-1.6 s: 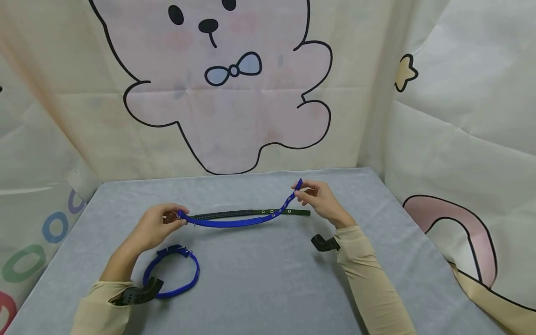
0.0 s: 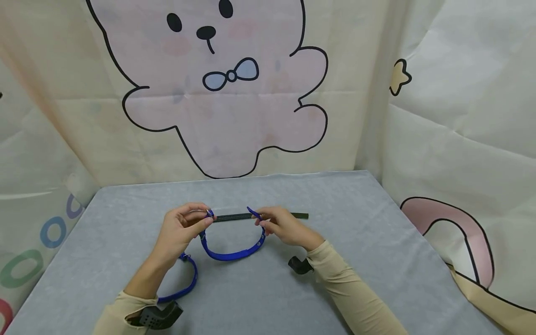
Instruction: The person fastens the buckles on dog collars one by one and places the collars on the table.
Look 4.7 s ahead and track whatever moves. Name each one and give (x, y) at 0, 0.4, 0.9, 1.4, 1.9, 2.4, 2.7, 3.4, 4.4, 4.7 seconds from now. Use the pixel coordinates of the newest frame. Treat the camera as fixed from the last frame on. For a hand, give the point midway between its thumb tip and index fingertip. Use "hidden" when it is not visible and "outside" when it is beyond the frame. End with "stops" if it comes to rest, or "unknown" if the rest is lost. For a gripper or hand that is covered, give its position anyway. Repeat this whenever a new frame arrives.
blue dog collar: (231, 257) (230, 256) (228, 256) (225, 260) (225, 260) (223, 264) (222, 265) (223, 265) (219, 269) (220, 269)
left hand: (214, 217) (219, 214) (233, 224) (234, 229) (240, 243) (241, 240) (241, 242) (235, 228) stops
right hand: (260, 222) (251, 233) (244, 238) (236, 234) (232, 237) (237, 235) (239, 232) (249, 220) (244, 224) (242, 226)

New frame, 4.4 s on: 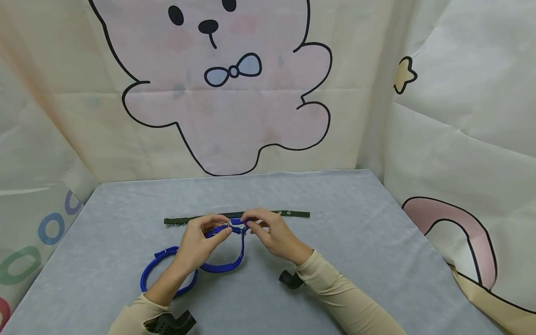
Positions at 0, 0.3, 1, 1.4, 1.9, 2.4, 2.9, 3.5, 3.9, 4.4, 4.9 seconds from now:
left hand: (234, 226) (236, 227) (237, 230) (241, 230) (242, 234) (241, 238) (241, 239) (239, 233) stops
right hand: (246, 223) (244, 225) (242, 230) (239, 230) (239, 231) (238, 235) (246, 221) (253, 213) (254, 213) (247, 218) (246, 223)

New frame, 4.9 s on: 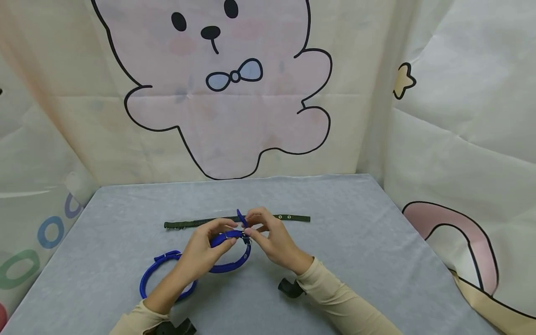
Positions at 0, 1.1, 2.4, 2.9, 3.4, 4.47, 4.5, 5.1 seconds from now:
blue dog collar: (224, 268) (221, 273) (223, 270) (224, 263) (233, 255) (228, 261) (228, 262) (224, 266)
left hand: (240, 234) (238, 232) (230, 230) (224, 222) (225, 223) (216, 229) (216, 230) (209, 232)
right hand: (246, 225) (247, 227) (241, 230) (242, 223) (253, 213) (249, 217) (249, 217) (244, 227)

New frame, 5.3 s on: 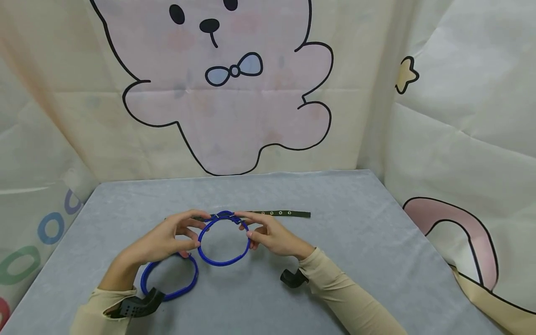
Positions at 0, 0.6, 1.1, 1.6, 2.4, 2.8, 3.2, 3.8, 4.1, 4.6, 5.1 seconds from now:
blue dog collar: (223, 263) (217, 270) (218, 272) (218, 276) (221, 284) (221, 288) stops
left hand: (208, 231) (204, 236) (206, 239) (207, 242) (208, 251) (210, 255) (210, 256) (211, 257) (210, 256) (211, 237) (197, 212)
right hand: (243, 225) (238, 236) (238, 240) (238, 243) (238, 251) (239, 253) (239, 255) (239, 257) (239, 257) (242, 244) (257, 225)

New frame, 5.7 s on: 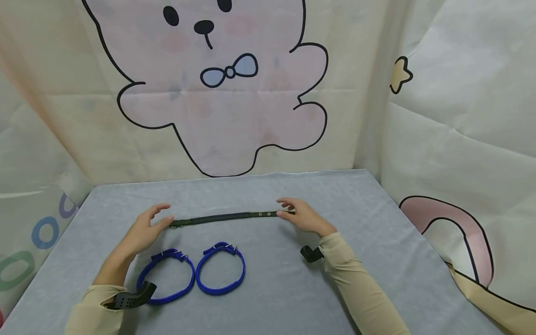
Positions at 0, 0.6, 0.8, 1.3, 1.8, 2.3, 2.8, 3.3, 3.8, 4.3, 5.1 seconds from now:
dark green dog collar: (233, 216) (233, 216) (233, 215) (234, 216) (234, 215) (234, 219) (234, 223) (234, 230) (234, 254) (225, 266) (224, 263)
left hand: (175, 212) (174, 221) (175, 221) (177, 218) (173, 215) (176, 214) (177, 209) (179, 203) (194, 208) (208, 210) (198, 208)
right hand: (281, 208) (296, 208) (297, 211) (298, 208) (291, 201) (286, 199) (286, 197) (281, 196) (269, 206) (256, 218) (252, 218)

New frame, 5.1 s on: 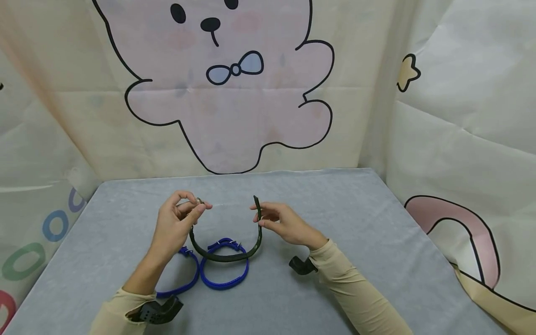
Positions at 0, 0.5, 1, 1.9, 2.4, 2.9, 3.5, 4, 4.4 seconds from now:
dark green dog collar: (229, 259) (230, 257) (230, 260) (229, 259) (226, 265) (224, 269) stops
left hand: (204, 205) (208, 206) (217, 210) (231, 224) (239, 233) (244, 240) (244, 241) (239, 229) (236, 225)
right hand: (257, 216) (255, 213) (253, 222) (242, 232) (238, 229) (238, 231) (246, 218) (259, 207) (260, 206)

